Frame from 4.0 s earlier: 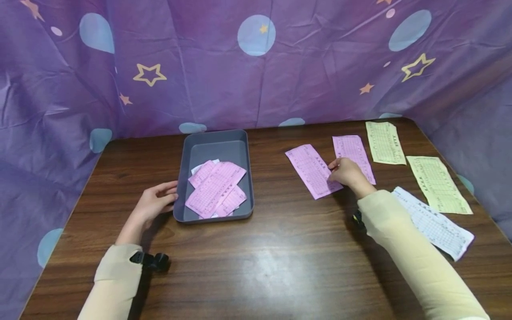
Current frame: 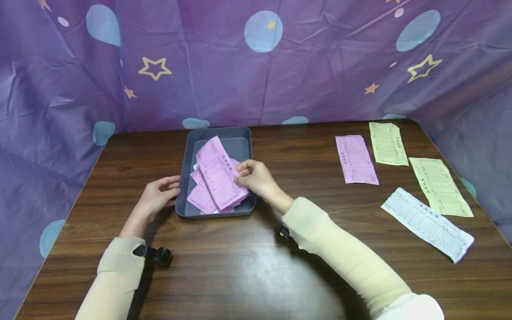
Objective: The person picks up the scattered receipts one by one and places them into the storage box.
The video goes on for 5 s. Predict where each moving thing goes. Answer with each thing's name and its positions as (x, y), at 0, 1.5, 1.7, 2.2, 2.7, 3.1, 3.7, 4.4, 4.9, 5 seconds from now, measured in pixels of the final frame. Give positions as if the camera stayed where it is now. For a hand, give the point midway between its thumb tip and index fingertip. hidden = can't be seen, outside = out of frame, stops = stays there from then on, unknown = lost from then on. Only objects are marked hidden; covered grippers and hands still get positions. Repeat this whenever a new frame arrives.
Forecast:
pink receipt: (221, 173) (221, 184) stops
right hand: (244, 177) (246, 175) (258, 168) (322, 146) (371, 147) (375, 158) (378, 164) (377, 168) stops

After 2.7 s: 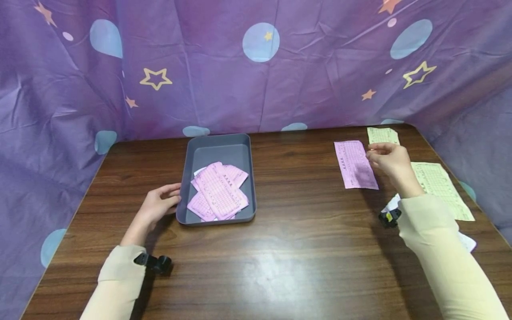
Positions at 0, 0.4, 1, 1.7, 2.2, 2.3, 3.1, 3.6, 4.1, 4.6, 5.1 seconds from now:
pink receipt: (355, 164) (355, 164) (355, 164) (355, 164) (356, 166) (354, 166) (354, 156) (349, 148) (319, 141) (277, 146) (241, 170)
right hand: (370, 152) (373, 162) (378, 168) (376, 172) (376, 174) (374, 175) (370, 165) (366, 155) (340, 147) (299, 153) (263, 171)

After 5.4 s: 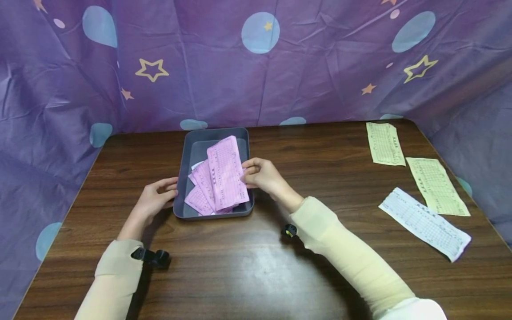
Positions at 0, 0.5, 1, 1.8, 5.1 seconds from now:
pink receipt: (228, 173) (224, 177) (223, 180) (222, 184) (223, 185)

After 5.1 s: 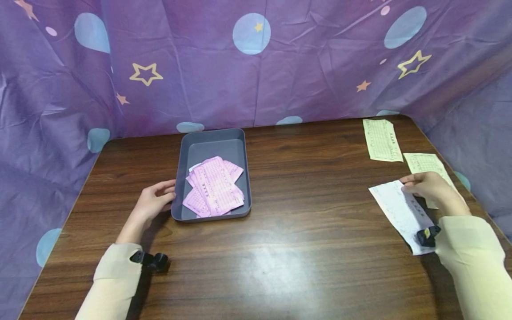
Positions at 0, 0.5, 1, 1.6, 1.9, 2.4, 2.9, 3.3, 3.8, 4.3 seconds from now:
white receipt: hidden (380, 198) (369, 177) (337, 148) (316, 142) (270, 147) (238, 167) (225, 178) (221, 184) (220, 186)

